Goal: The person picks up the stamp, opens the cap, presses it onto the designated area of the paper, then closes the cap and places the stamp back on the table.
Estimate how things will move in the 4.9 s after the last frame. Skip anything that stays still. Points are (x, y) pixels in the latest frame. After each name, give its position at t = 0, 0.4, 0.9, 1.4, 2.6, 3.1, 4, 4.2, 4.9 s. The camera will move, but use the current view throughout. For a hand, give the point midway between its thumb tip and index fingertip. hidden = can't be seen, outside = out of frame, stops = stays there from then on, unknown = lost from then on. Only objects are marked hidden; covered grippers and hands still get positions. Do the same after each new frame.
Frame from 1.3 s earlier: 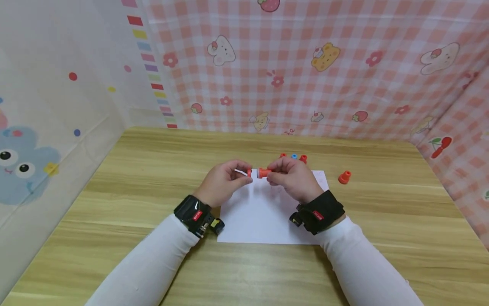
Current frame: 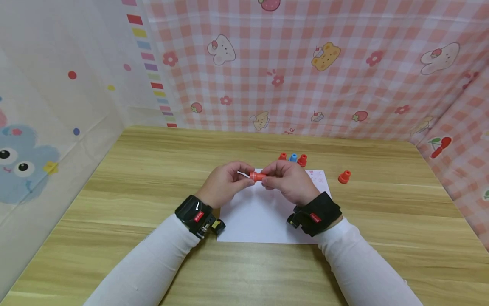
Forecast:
orange-red stamp: (260, 177) (259, 179) (259, 180) (263, 179) (340, 178) (347, 182) (346, 187) stops
orange-red stamp cap: (252, 176) (253, 178) (253, 180) (257, 180) (336, 180) (345, 185) (344, 190) stops
left hand: (254, 176) (254, 179) (254, 181) (258, 180) (239, 178) (235, 177) unknown
right hand: (260, 177) (259, 180) (259, 181) (264, 177) (331, 173) (339, 179) (338, 183) (337, 184) (330, 165)

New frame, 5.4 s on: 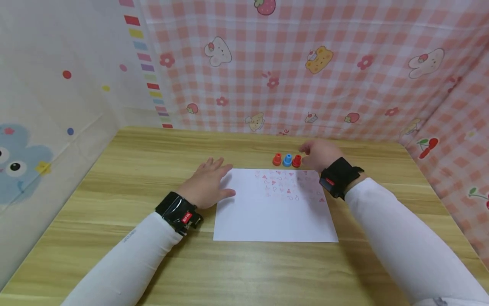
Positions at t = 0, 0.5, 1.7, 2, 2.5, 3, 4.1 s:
red stamp: (296, 161) (297, 160) (300, 155) (297, 154) (285, 161) (271, 171) (261, 179)
red stamp cap: (296, 165) (296, 164) (298, 158) (295, 157) (282, 163) (267, 173) (257, 181)
right hand: (297, 156) (294, 157) (297, 151) (296, 151) (285, 159) (272, 168) (263, 175)

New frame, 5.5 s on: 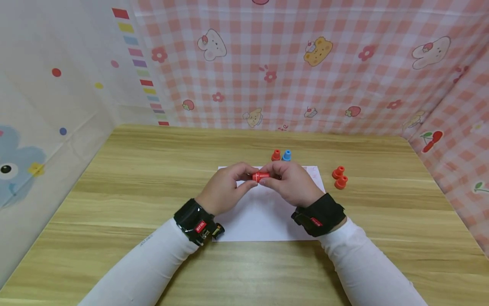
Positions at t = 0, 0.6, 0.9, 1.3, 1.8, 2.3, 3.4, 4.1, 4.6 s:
red stamp cap: (254, 177) (254, 179) (254, 180) (252, 181) (249, 177) (241, 169) stops
left hand: (257, 177) (257, 180) (257, 181) (256, 181) (252, 178) (244, 171) stops
right hand: (257, 178) (256, 179) (256, 181) (257, 182) (258, 178) (263, 170) (253, 173) stops

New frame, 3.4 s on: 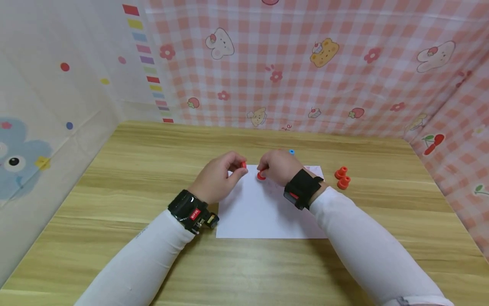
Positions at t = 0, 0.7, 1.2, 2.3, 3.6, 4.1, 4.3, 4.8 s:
red stamp: (261, 175) (260, 176) (260, 177) (260, 177) (260, 178) (260, 178) (262, 172) (275, 162)
right hand: (257, 172) (255, 173) (256, 174) (256, 175) (256, 175) (256, 174) (259, 169) (273, 161)

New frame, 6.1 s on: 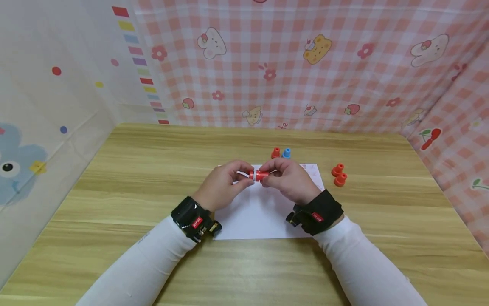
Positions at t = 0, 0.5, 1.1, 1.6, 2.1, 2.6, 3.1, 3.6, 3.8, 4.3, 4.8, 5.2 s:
red stamp: (261, 176) (261, 177) (260, 177) (259, 177) (258, 179) (259, 177) (295, 169) (332, 173) (338, 174) (345, 183) (343, 188) (344, 189)
red stamp cap: (251, 175) (253, 177) (252, 177) (252, 177) (252, 178) (252, 177) (291, 170) (328, 174) (335, 175) (342, 187) (342, 192) (342, 193)
left hand: (253, 176) (254, 177) (254, 178) (253, 177) (254, 178) (254, 178) (251, 178) (240, 179) (237, 177) (234, 176) unknown
right hand: (259, 176) (257, 178) (256, 179) (256, 177) (256, 177) (258, 176) (293, 166) (327, 170) (333, 173) (338, 181) (337, 185) (338, 185)

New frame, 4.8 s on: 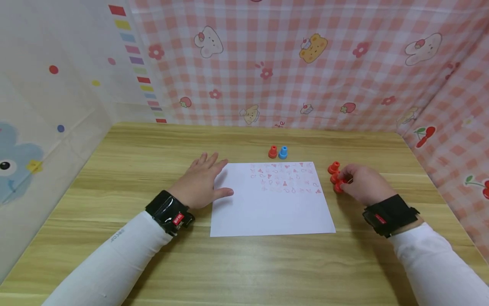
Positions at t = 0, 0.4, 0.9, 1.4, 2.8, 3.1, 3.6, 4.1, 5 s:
blue stamp: (283, 152) (283, 152) (283, 152) (283, 152) (282, 152) (282, 152) (284, 151) (285, 147) (270, 160)
right hand: (334, 182) (334, 183) (330, 168) (296, 150) (280, 147) (280, 147) (281, 146) (283, 144) (269, 158)

